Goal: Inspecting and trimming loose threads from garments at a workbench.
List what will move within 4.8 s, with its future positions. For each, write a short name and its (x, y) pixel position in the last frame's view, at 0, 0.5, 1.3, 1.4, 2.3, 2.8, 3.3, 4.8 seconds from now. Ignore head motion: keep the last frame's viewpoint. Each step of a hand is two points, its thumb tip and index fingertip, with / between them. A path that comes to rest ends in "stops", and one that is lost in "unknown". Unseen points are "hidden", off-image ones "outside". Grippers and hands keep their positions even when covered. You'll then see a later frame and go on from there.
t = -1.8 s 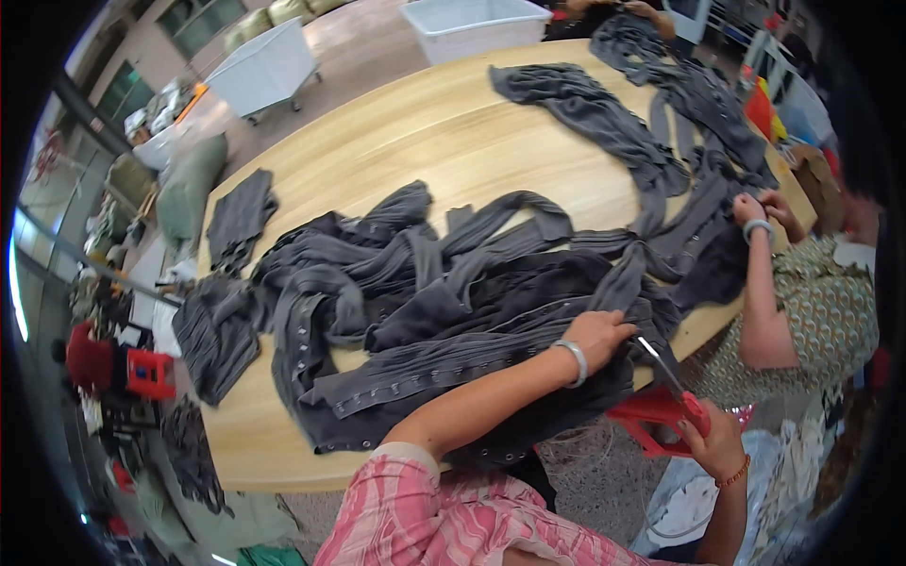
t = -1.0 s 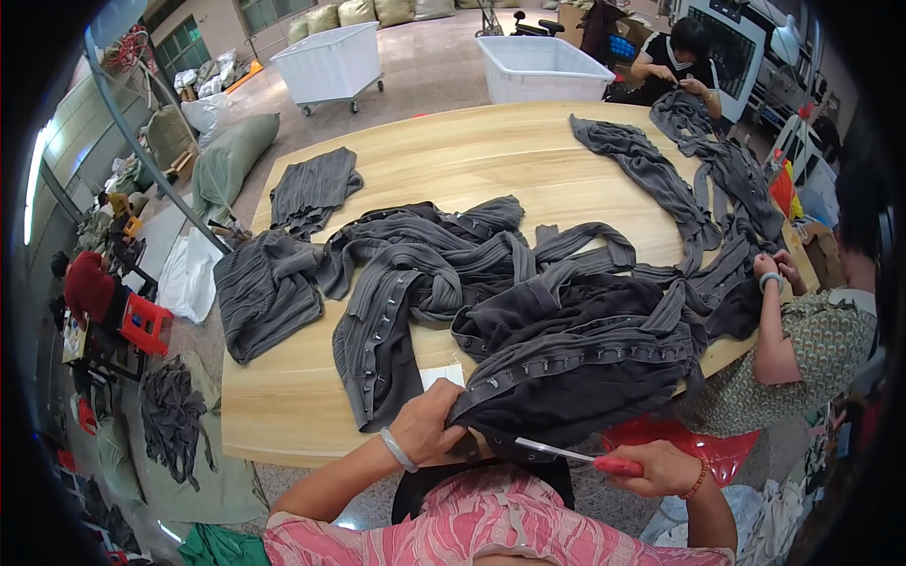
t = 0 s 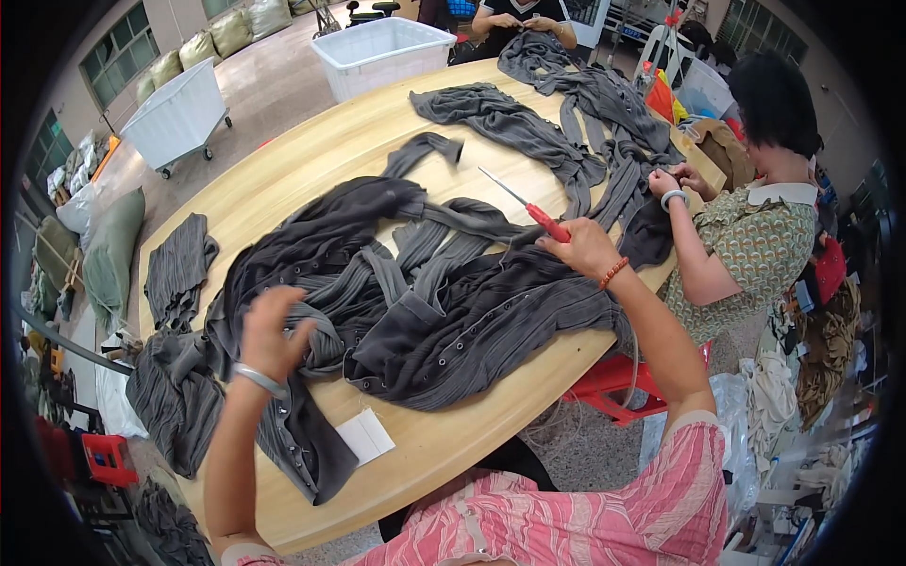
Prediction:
red air blow gun with metal nozzle: (546, 222) (508, 257) (566, 276) (569, 311) (562, 334) (600, 276) (600, 298) (521, 307)
dark gray ribbed cardigan with hook fasteners: (474, 328) (494, 332) (447, 380) (447, 382) (435, 395) (447, 392) (450, 395) (435, 394)
left hand: (308, 327)/(301, 294) (414, 406)/(414, 386) (292, 428)/(287, 423) (304, 438)/(306, 434) (260, 439)/(258, 440) (265, 439)/(260, 441) (287, 453)/(289, 454) (307, 465)/(314, 450)
right hand: (540, 244)/(559, 243) (517, 280)/(524, 265) (587, 301)/(580, 277) (581, 337)/(586, 313) (577, 351)/(579, 334) (601, 302)/(606, 285) (611, 321)/(611, 305) (541, 318)/(540, 311)

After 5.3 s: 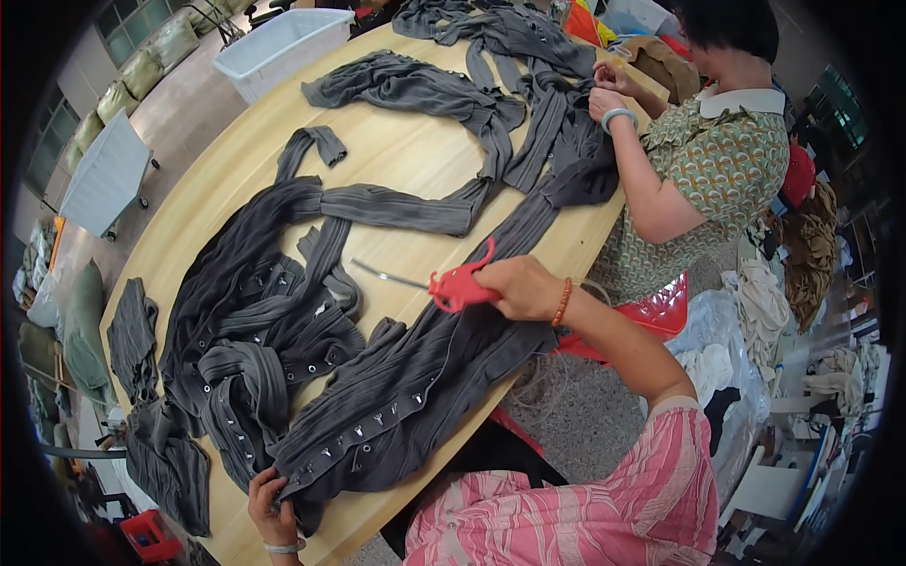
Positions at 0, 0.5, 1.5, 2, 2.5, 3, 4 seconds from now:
red air blow gun with metal nozzle: (462, 286) (457, 315) (536, 294) (519, 346) (464, 423) (450, 436) (476, 412)
dark gray ribbed cardigan with hook fasteners: (389, 400) (402, 392) (412, 383) (410, 389) (412, 379) stops
left hand: (286, 500)/(282, 484) (285, 488)/(290, 480) (303, 497)/(301, 477) (405, 483)/(359, 456) (404, 475)/(362, 446) (401, 478)/(361, 448) (438, 455)/(398, 422)
right hand: (487, 294)/(484, 289) (488, 323)/(485, 313) (555, 304)/(555, 292) (530, 344)/(502, 331) (481, 426)/(460, 412) (468, 441)/(453, 427) (499, 426)/(490, 405)

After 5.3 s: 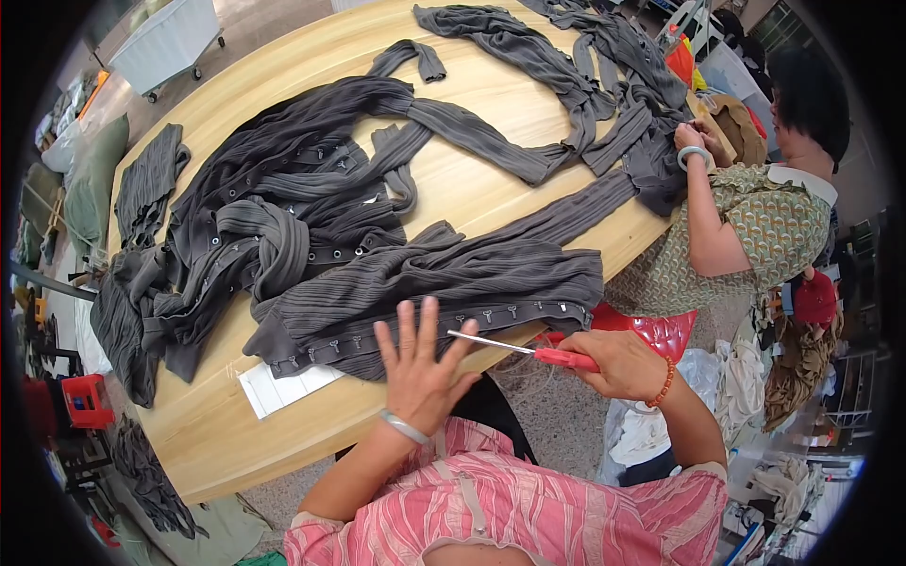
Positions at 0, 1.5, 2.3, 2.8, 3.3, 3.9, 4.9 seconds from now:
red air blow gun with metal nozzle: (563, 358) (618, 366) (633, 379) (642, 353) (640, 367) (533, 394) (573, 85)
dark gray ribbed cardigan with hook fasteners: (425, 300) (425, 300) (425, 300) (425, 300) (425, 300) (469, 288) (386, 56)
left hand: (474, 376)/(472, 324) (515, 362)/(536, 318) (539, 347)/(562, 302) (556, 338)/(572, 284) (559, 334)/(573, 281) (382, 380)/(372, 342) (343, 288)/(322, 233)
right hand: (574, 369)/(569, 350) (626, 383)/(631, 365) (639, 394)/(646, 384) (647, 367)/(652, 356) (640, 380)/(644, 364) (543, 409)/(540, 392) (559, 104)/(573, 111)

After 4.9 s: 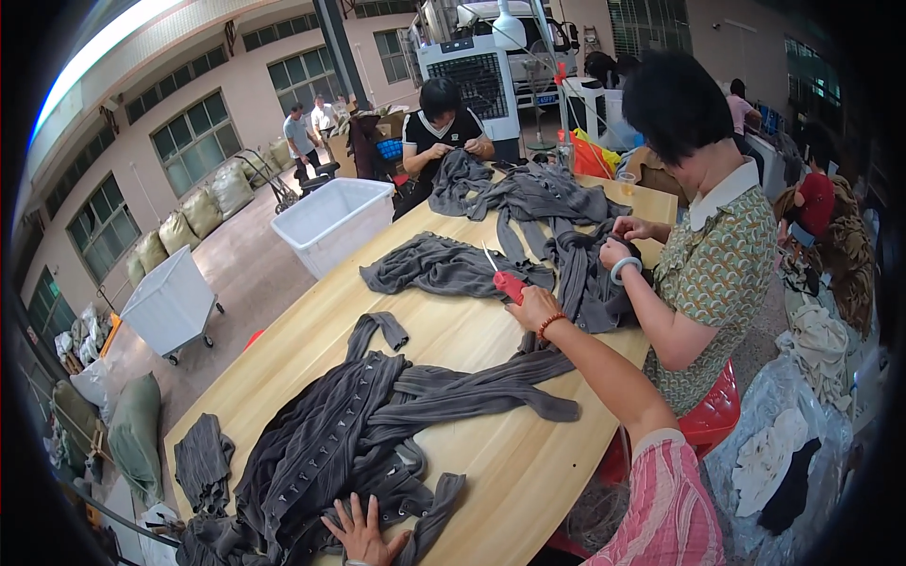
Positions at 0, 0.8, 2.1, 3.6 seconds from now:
red air blow gun with metal nozzle: (510, 286) (485, 283) (615, 362) (506, 466)
dark gray ribbed cardigan with hook fasteners: (450, 266) (444, 274) (440, 427) (446, 483)
left hand: (402, 530)/(368, 496) (418, 525)/(376, 490) (304, 491)/(294, 468) outside/(379, 551)
right hand: (507, 311)/(523, 305) (495, 297)/(500, 292) (613, 396)/(612, 375) (527, 515)/(513, 483)

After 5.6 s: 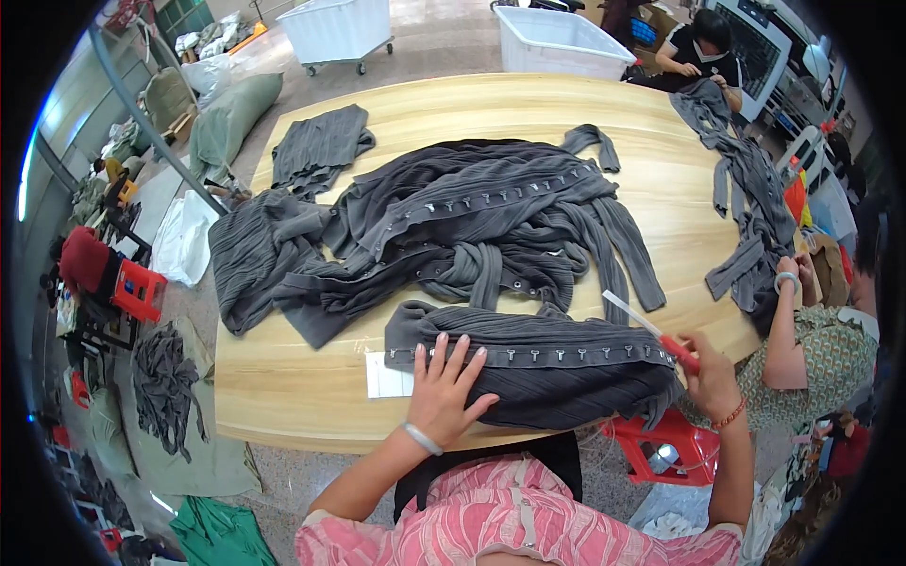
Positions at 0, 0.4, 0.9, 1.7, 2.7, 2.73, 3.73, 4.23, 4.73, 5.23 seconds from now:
red air blow gun with metal nozzle: (678, 352) (602, 387) (524, 375) (574, 399) (565, 400) (566, 399) (634, 402) (675, 412) (659, 402) (683, 434)
left hand: (494, 399)/(482, 352) (494, 400)/(482, 354) (495, 404)/(484, 358) (498, 407)/(486, 367) (502, 403)/(495, 362) (502, 404)/(495, 362) (549, 415)/(550, 367) (599, 410)/(607, 359) (586, 414)/(598, 366) (611, 403)/(626, 364)
right hand: (687, 367)/(684, 344) (615, 399)/(611, 383) (543, 387)/(547, 368) (592, 414)/(583, 392) (585, 415)/(586, 396) (588, 416)/(587, 396) (645, 417)/(650, 400) (677, 432)/(676, 408) (662, 425)/(667, 408) (684, 451)/(691, 436)

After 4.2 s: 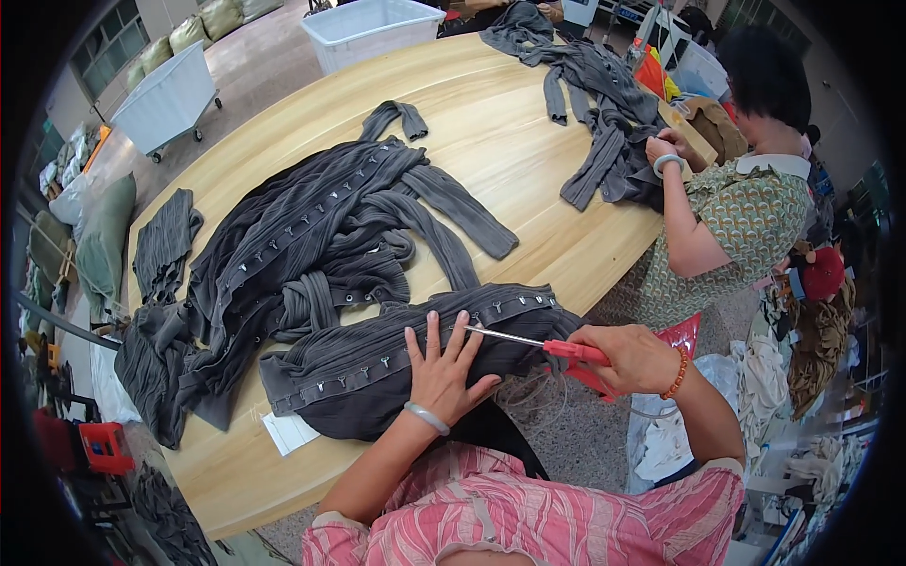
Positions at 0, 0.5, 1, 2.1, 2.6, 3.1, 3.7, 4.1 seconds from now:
red air blow gun with metal nozzle: (573, 352) (552, 348) (600, 366) (607, 354) (579, 406) (533, 424) (517, 401) (495, 375)
dark gray ribbed cardigan with hook fasteners: (411, 361) (411, 361) (411, 361) (408, 335) (440, 335) (413, 333) (393, 346) (388, 359)
left hand: (495, 379)/(477, 328) (489, 385)/(475, 336) (509, 364)/(506, 321) (537, 315)/(541, 309) (522, 309)/(531, 288) (401, 394)/(409, 375) (395, 397)/(405, 380) (390, 399)/(397, 385)
right hand: (585, 371)/(573, 347) (566, 369)/(565, 349) (609, 382)/(611, 364) (616, 369)/(620, 353) (587, 415)/(586, 400) (547, 432)/(549, 420) (522, 418)/(518, 407) (488, 396)/(483, 382)

